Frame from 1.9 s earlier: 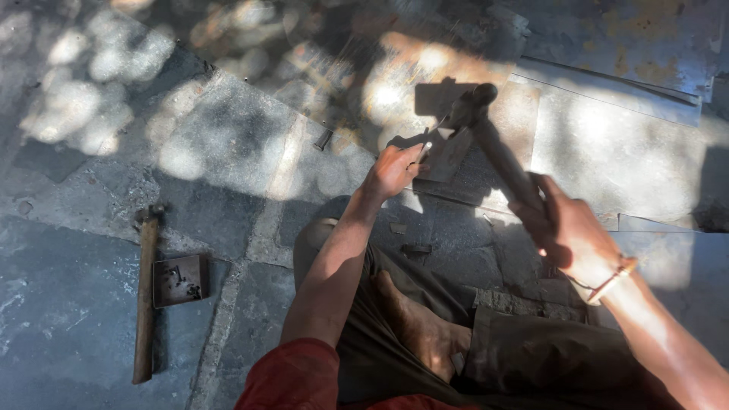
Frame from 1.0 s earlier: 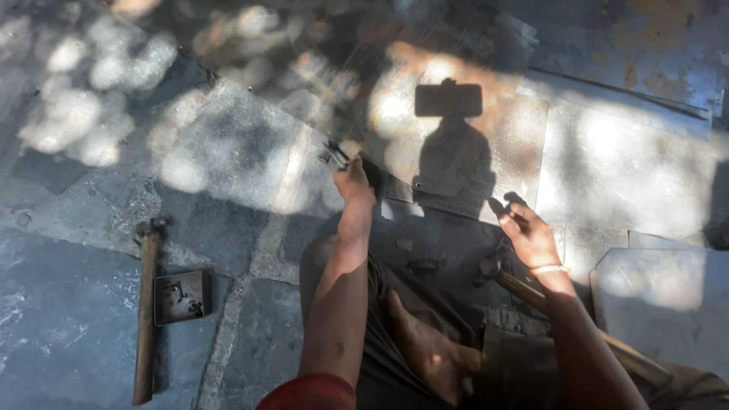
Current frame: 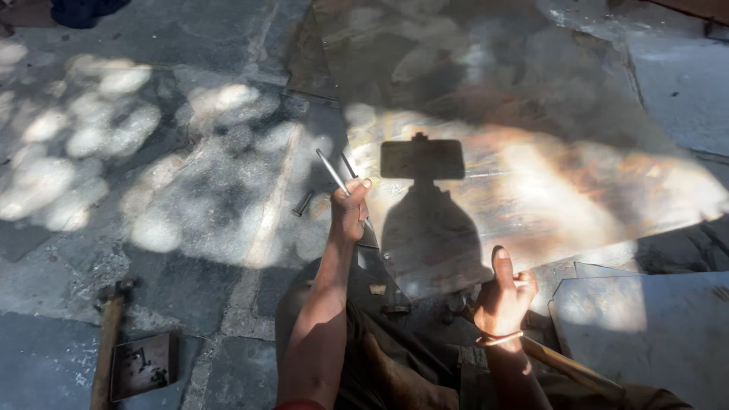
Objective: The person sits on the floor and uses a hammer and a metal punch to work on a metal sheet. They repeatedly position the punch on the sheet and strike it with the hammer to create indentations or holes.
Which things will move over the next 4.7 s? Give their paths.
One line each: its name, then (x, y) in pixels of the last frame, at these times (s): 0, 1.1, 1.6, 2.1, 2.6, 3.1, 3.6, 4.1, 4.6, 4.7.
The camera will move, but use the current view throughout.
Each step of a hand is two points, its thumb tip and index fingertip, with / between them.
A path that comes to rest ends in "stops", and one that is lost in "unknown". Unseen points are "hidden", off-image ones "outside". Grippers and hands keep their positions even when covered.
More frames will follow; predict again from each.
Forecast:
ball-peen hammer with light wooden handle: (558, 363) (558, 363) (529, 336) (553, 208) (475, 227) (523, 337) (543, 353) (538, 342) (619, 277) (620, 274)
thin metal punch: (342, 186) (362, 190) (394, 189) (399, 213) (405, 209) (316, 194) (307, 188) (363, 192) (400, 201) (403, 205)
large rusty metal sheet: (501, 142) (468, 150) (463, 154) (463, 154) (463, 154) (432, 153) (441, 154) (429, 157) stops
left hand: (368, 184)/(368, 192) (372, 186)/(367, 187) (398, 201)/(394, 193) (398, 214)/(398, 213) (396, 218)/(400, 213) (328, 192)/(327, 187) (320, 186)/(320, 187) (372, 188)/(368, 187) (403, 212)/(403, 197) (406, 213)/(406, 196)
right hand: (506, 254)/(506, 273) (435, 226)/(433, 230) (492, 345)/(498, 321) (499, 261)/(499, 250) (485, 262)/(489, 242) (491, 287)/(496, 279) (455, 239)/(453, 241) (482, 304)/(491, 301) (564, 293)/(556, 286) (501, 269)/(503, 259)

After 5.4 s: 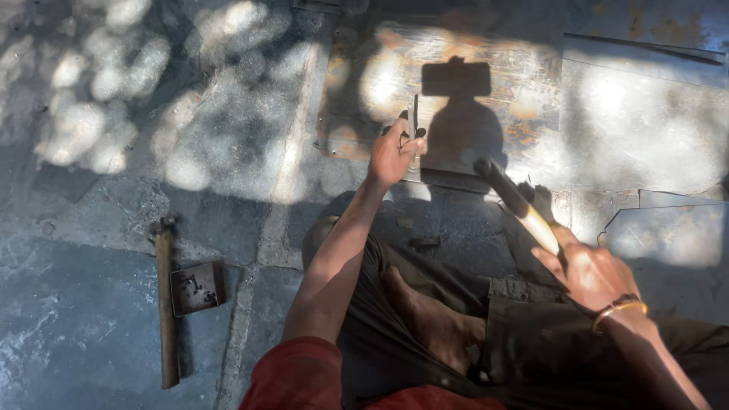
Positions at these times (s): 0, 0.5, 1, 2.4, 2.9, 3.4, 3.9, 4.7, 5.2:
ball-peen hammer with light wooden handle: (531, 219) (590, 282) (590, 282) (577, 137) (495, 152) (562, 269) (562, 269) (543, 260) (668, 223)
thin metal punch: (411, 134) (354, 149) (299, 128) (422, 137) (422, 133) (356, 124) (340, 120) (385, 111) (424, 135)
large rusty metal sheet: (444, 80) (448, 68) (405, 52) (388, 50) (388, 50) (387, 51) (376, 50) (370, 40) (370, 40)
left hand: (424, 141)/(420, 136) (354, 140)/(362, 142) (305, 120)/(311, 113) (423, 146)/(427, 139) (423, 145)/(425, 126) (359, 127)/(369, 135) (346, 122)/(353, 132) (399, 115)/(394, 114) (427, 149)/(429, 136)
right hand: (540, 256)/(555, 232) (546, 172)/(562, 184) (469, 155)/(475, 170) (516, 196)/(523, 197) (502, 186)/(511, 155) (493, 187)/(495, 182) (438, 142)/(446, 157) (543, 272)/(545, 252) (629, 225)/(633, 202)

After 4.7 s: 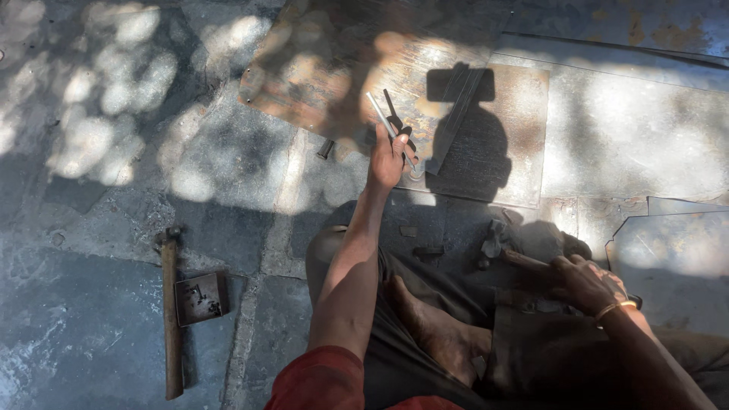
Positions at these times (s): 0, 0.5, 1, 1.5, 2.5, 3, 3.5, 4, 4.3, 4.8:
ball-peen hammer with light wooden handle: (552, 273) (682, 246) (642, 202) (536, 232) (428, 215) (425, 177) (427, 184) (421, 174) stops
thin metal punch: (390, 130) (428, 152) (428, 150) (429, 159) hidden hidden hidden hidden hidden hidden
large rusty metal sheet: (376, 68) (376, 68) (376, 68) (376, 68) (358, 69) (347, 73) (347, 75) (344, 76) (350, 78) (350, 70)
left hand: (403, 133)/(398, 132) (432, 166)/(434, 153) (433, 164)/(434, 154) (428, 148)/(429, 150) (370, 138)/(370, 149) (365, 135)/(365, 141) (365, 135)/(367, 140) (372, 136)/(373, 140) (381, 141)/(379, 147) (383, 142)/(379, 149)
right hand: (551, 284)/(553, 264) (639, 242)/(643, 219) (597, 208)/(573, 208) (524, 243)/(517, 237) (450, 252)/(458, 247) (451, 213)/(461, 204) (453, 210)/(463, 190) (448, 203)/(457, 191) (445, 201)/(455, 185) (446, 204)/(455, 193)

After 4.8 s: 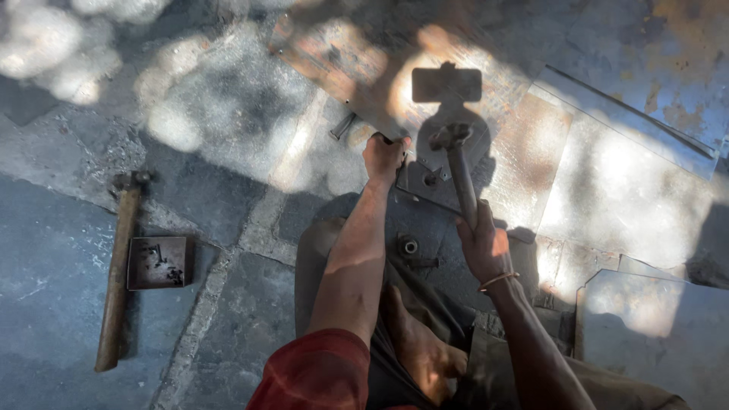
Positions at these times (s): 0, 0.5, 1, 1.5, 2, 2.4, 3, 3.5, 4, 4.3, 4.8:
ball-peen hammer with light wooden handle: (465, 194) (545, 247) (689, 238) (483, 160) (459, 186) (512, 252) (539, 243) (643, 286) (571, 220) (547, 209) (497, 207)
large rusty metal sheet: (421, 51) (460, 55) (476, 71) (479, 79) (484, 77) (495, 46) (485, 72) (444, 44) (468, 59) (464, 53) (477, 64)
left hand: (407, 137)/(399, 143) (449, 143)/(443, 154) (398, 128)/(395, 139) (407, 128)/(397, 132) (407, 134)/(401, 142) (408, 110)/(411, 108) (470, 193)/(482, 201) (483, 127)/(463, 115) (486, 140)/(478, 86) (485, 137)/(482, 84) (476, 132)/(482, 90)
right hand: (458, 223)/(469, 214) (518, 273)/(525, 262) (596, 272)/(622, 241) (477, 204)/(488, 192) (456, 215)/(470, 200) (499, 277)/(501, 287) (526, 271)/(533, 261) (604, 324)/(612, 314) (544, 247)/(553, 234) (535, 255)/(544, 240) (492, 236)/(502, 228)

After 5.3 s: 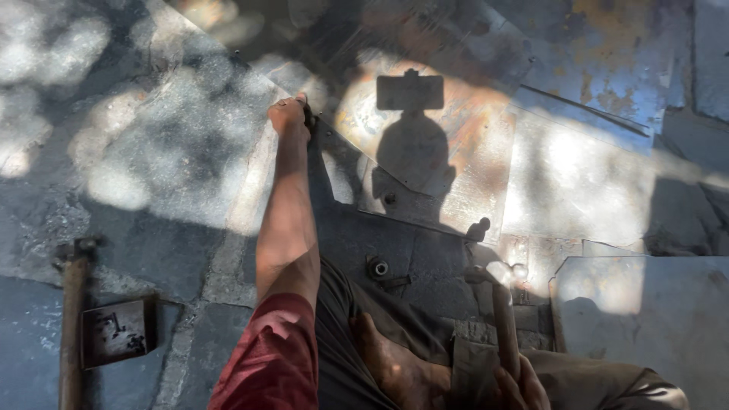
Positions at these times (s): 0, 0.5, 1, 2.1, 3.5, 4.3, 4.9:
ball-peen hammer with light wooden handle: (505, 330) (638, 268) (415, 191) (441, 189) (407, 176) (458, 209) (520, 245)
large rusty metal sheet: (376, 63) (385, 85) (392, 81) (412, 101) (432, 69) (408, 68) (369, 82)
left hand: (302, 91)/(300, 102) (361, 130)/(357, 136) (362, 133)/(358, 139) (362, 143)/(367, 142) (330, 151)/(328, 155) (287, 144)/(299, 150) (412, 152)/(422, 156)
right hand: (500, 354)/(507, 338) (544, 285)/(541, 272) (419, 212)/(427, 205) (439, 217)/(449, 213) (411, 204)/(420, 192) (455, 232)/(467, 227) (509, 282)/(512, 266)

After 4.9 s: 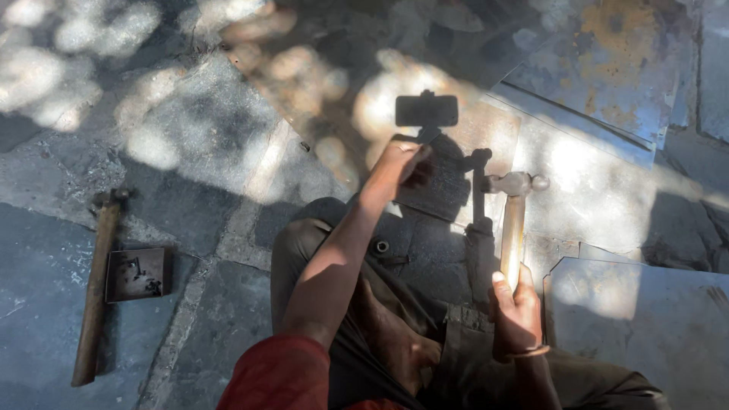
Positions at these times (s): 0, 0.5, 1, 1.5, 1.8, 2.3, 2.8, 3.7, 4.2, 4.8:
ball-peen hammer with light wooden handle: (513, 241) (477, 208) (419, 211) (575, 219) (434, 178) (505, 207) (438, 178) (485, 273) (552, 252) (471, 197)
large rusty metal sheet: (387, 74) (391, 78) (384, 84) (395, 70) (394, 68) (396, 66) (432, 86) (433, 72) (459, 76) (466, 85)
left hand: (420, 145)/(429, 149) (334, 153)/(306, 151) (335, 155)/(323, 160) (362, 143)/(355, 147) (363, 138)/(356, 144) (405, 138)/(396, 156) (365, 124)/(364, 135) (368, 140)/(374, 145) (492, 168)/(499, 172) (402, 127)/(398, 93)
right hand: (498, 274)/(503, 261) (440, 230)/(440, 227) (421, 237)/(432, 222) (500, 227)/(512, 208) (428, 212)/(435, 206) (482, 237)/(497, 229) (435, 206)/(445, 203) (471, 305)/(482, 301) (527, 279)/(530, 276) (475, 226)/(482, 223)

